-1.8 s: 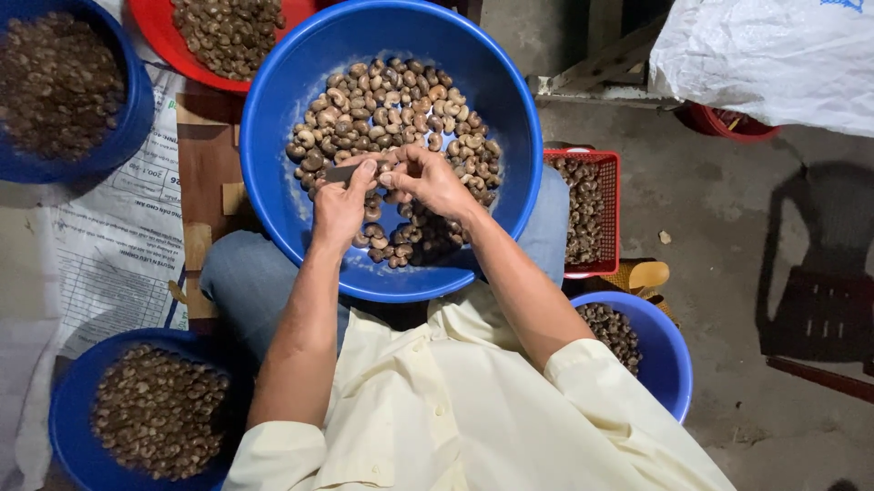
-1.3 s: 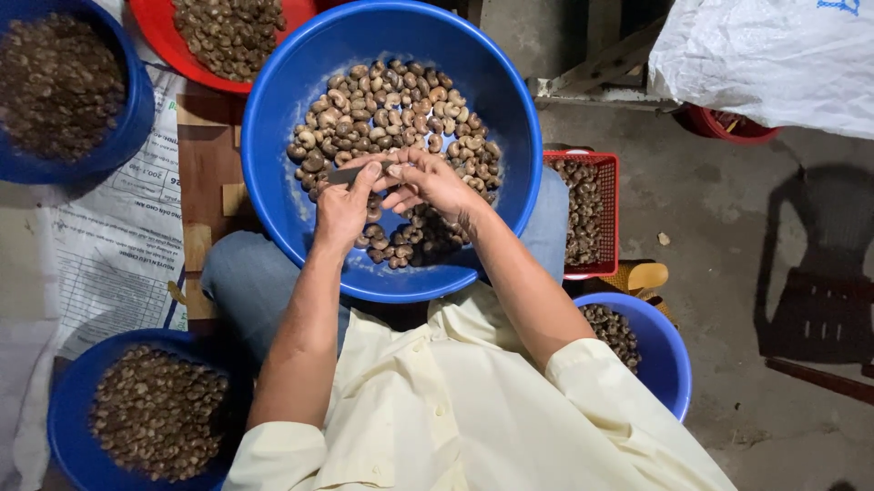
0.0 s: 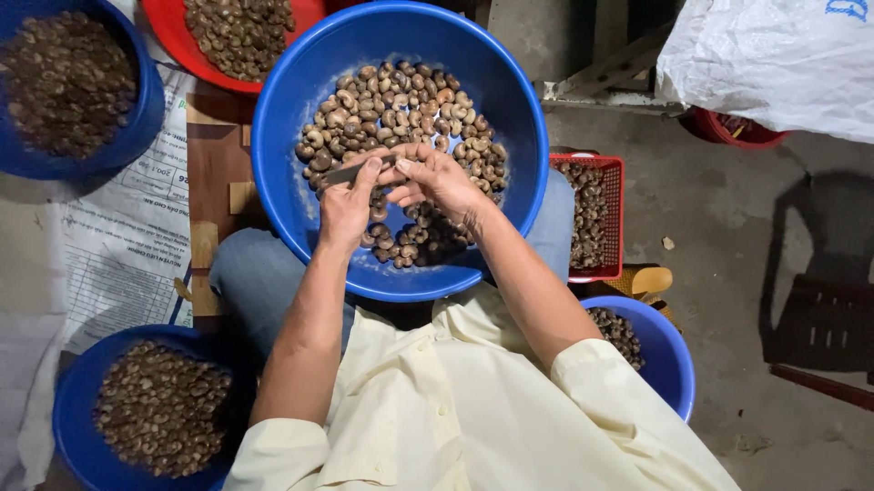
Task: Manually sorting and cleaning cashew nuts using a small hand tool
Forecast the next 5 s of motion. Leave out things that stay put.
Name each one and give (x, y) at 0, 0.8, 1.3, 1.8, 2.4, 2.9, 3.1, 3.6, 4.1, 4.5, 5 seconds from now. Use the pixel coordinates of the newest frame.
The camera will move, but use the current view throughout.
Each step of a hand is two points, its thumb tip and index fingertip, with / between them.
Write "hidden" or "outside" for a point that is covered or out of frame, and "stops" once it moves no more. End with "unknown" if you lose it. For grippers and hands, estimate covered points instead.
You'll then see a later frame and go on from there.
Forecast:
small flat metal knife: (351, 172) (351, 173) (350, 172) (348, 173) (339, 165) (341, 159) (340, 156) (335, 160) (331, 165) (343, 170) (341, 169)
left hand: (379, 164)/(384, 155) (374, 165)/(382, 154) (375, 159)/(382, 150) (371, 159)/(382, 154) (361, 153)/(371, 147) (357, 149)/(369, 140) (357, 148)/(371, 140) (354, 148)/(367, 143) (352, 153)/(361, 148) (365, 155)/(373, 148) (361, 157)/(368, 149)
right hand: (401, 162)/(394, 153) (399, 166)/(394, 154) (398, 165)/(393, 152) (399, 165)/(394, 155) (607, 214)/(609, 215) (628, 291)/(624, 288) (620, 215)/(630, 199) (399, 182)/(390, 172) (389, 172)/(389, 168) (386, 159)/(379, 153) (383, 163)/(381, 159)

